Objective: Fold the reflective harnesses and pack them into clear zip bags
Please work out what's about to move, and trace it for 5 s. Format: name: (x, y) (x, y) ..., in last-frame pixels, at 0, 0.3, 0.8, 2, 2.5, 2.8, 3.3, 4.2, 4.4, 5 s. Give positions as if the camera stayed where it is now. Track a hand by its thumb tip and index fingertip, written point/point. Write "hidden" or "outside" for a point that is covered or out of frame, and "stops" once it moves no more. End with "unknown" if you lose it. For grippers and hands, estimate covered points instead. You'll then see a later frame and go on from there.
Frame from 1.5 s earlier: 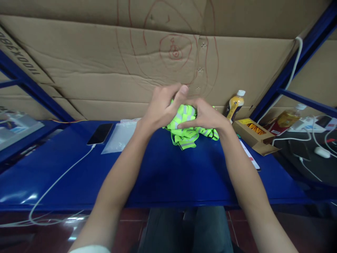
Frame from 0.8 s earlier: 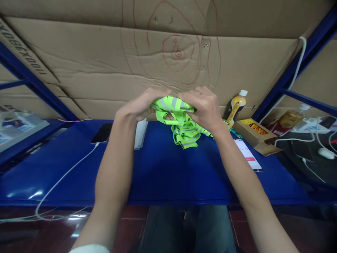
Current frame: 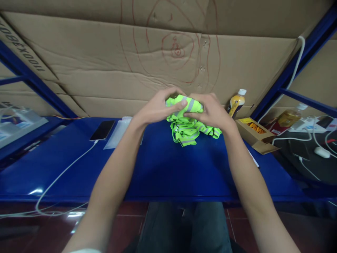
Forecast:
neon green reflective harness: (184, 106) (178, 141) (183, 142) (186, 143) (190, 143) (188, 142) (187, 144) (193, 149) (187, 136) (182, 131)
left hand: (192, 106)/(186, 104) (184, 140)/(181, 138) (185, 148)/(186, 137) (191, 154)/(187, 140) (189, 155)/(185, 143) (186, 152)/(182, 138) (189, 154)/(184, 139) (194, 161)/(192, 149) (190, 147)/(187, 137) (192, 145)/(180, 122)
right hand: (183, 116)/(187, 111) (186, 137)/(176, 134) (181, 143)/(183, 137) (195, 131)/(196, 144) (205, 128)/(199, 132) (196, 130)/(196, 132) (192, 132)/(192, 134) (200, 121)/(194, 136) (205, 120)/(190, 129) (189, 130)/(182, 129)

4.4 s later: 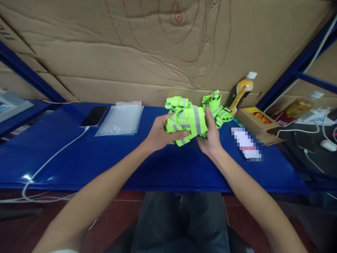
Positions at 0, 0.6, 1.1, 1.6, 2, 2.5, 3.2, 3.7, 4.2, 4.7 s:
neon green reflective harness: (186, 122) (181, 118) (167, 106) (176, 126) (182, 130) (183, 128) (185, 123) (188, 126) (183, 121) (191, 119)
left hand: (190, 135)/(186, 124) (191, 133)/(179, 107) (181, 118)/(167, 102) (182, 133)/(185, 123) (190, 145)/(188, 124) (185, 143)/(182, 115) (169, 107)/(186, 114) (194, 137)/(188, 113) (177, 121)/(172, 102) (183, 120)/(181, 122)
right hand: (209, 104)/(190, 115) (190, 115)/(181, 116) (187, 119)/(179, 111) (173, 138)/(183, 117) (183, 121)/(181, 114) (170, 131)/(175, 114) (194, 111)/(197, 108) (185, 119)/(187, 115) (190, 115)/(193, 111) (203, 106)/(204, 106)

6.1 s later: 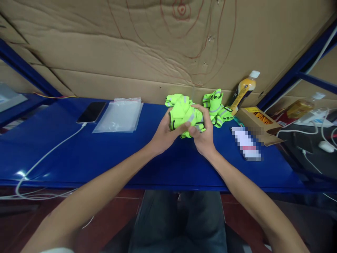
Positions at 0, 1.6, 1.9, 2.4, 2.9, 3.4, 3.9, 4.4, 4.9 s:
neon green reflective harness: (186, 117) (176, 123) (185, 127) (186, 125) (189, 129) (182, 122) stops
left hand: (191, 123)/(184, 109) (174, 110)/(173, 117) (184, 117)/(183, 117) (187, 122)/(184, 118) (202, 153)/(191, 116) (189, 122)/(180, 114) (174, 113)/(180, 117) (183, 123)/(181, 116) (176, 116)/(182, 113)
right hand: (183, 127)/(192, 108) (183, 161)/(178, 111) (175, 142)/(191, 95) (178, 134)/(186, 114) (192, 114)/(193, 122) (174, 138)/(185, 112) (178, 129)/(185, 114) (174, 133)/(187, 116) (183, 122)/(186, 115)

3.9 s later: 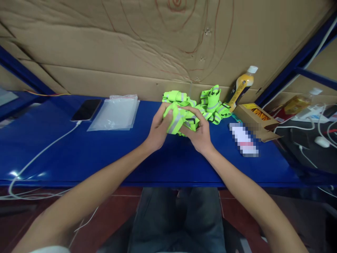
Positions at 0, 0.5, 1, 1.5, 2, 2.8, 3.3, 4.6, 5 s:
neon green reflective harness: (180, 119) (181, 122) (181, 120) (186, 119) (184, 120) (188, 112) hidden (187, 117) (186, 117)
clear zip bag: (114, 114) (114, 114) (114, 114) (114, 114) (116, 114) (167, 111) (168, 117) (143, 102) (150, 109)
left hand: (170, 109)/(176, 114) (180, 119)/(177, 113) (172, 112)/(178, 110) (176, 118)/(182, 102) (138, 103)/(122, 104) (174, 111)/(177, 112) (171, 120)/(171, 121) (177, 125)/(176, 123) (177, 125)/(180, 97)
right hand: (175, 125)/(182, 111) (170, 129)/(184, 112) (179, 118)/(183, 112) (185, 112)/(187, 111) (183, 118)/(187, 112) (195, 107)/(194, 101) unknown

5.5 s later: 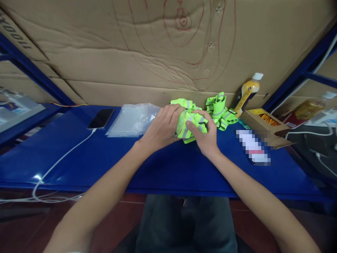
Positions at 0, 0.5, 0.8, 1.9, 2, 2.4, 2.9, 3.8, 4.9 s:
neon green reflective harness: (190, 125) (191, 124) (189, 126) (186, 127) (185, 127) (182, 127) (182, 129) (182, 132) (177, 134)
clear zip bag: (158, 121) (167, 124) (162, 125) (163, 126) (163, 126) (162, 125) (164, 124) (174, 131) (177, 129)
left hand: (188, 134)/(188, 109) (183, 137)/(183, 104) (188, 142)/(190, 109) (185, 134)/(185, 116) (183, 134)/(183, 117) (182, 132)/(181, 116) (184, 130)/(183, 116) (184, 132)/(182, 121) (180, 114)/(173, 113)
right hand: (187, 121)/(193, 115) (189, 122)/(195, 114) (184, 127)/(189, 116) (179, 133)/(186, 118) (181, 134)/(185, 116) (181, 130)/(184, 118) (180, 134)/(181, 131) (176, 134)/(179, 133) (190, 117)/(188, 120)

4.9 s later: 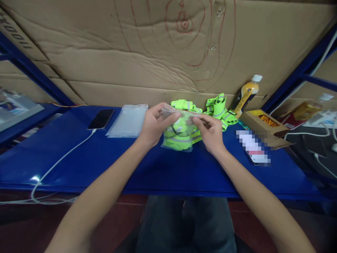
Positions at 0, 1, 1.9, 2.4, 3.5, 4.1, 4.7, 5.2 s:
neon green reflective harness: (179, 134) (179, 134) (179, 134) (181, 136) (183, 140) (182, 146) (180, 140) (179, 138)
clear zip bag: (179, 129) (180, 131) (180, 130) (181, 132) (183, 136) (182, 142) (180, 136) (179, 133)
left hand: (182, 114)/(175, 114) (179, 111)/(176, 113) (178, 111)/(175, 113) (184, 115)/(181, 117) (188, 119)/(183, 120) (189, 120)/(184, 123) (179, 113)/(178, 120) (180, 113)/(177, 115)
right hand: (191, 118)/(190, 120) (196, 115)/(199, 117) (196, 116)/(198, 120) (193, 116)/(195, 118) (190, 118)/(190, 119) (187, 122)/(191, 124) (192, 118)/(193, 121) (193, 119)/(192, 120)

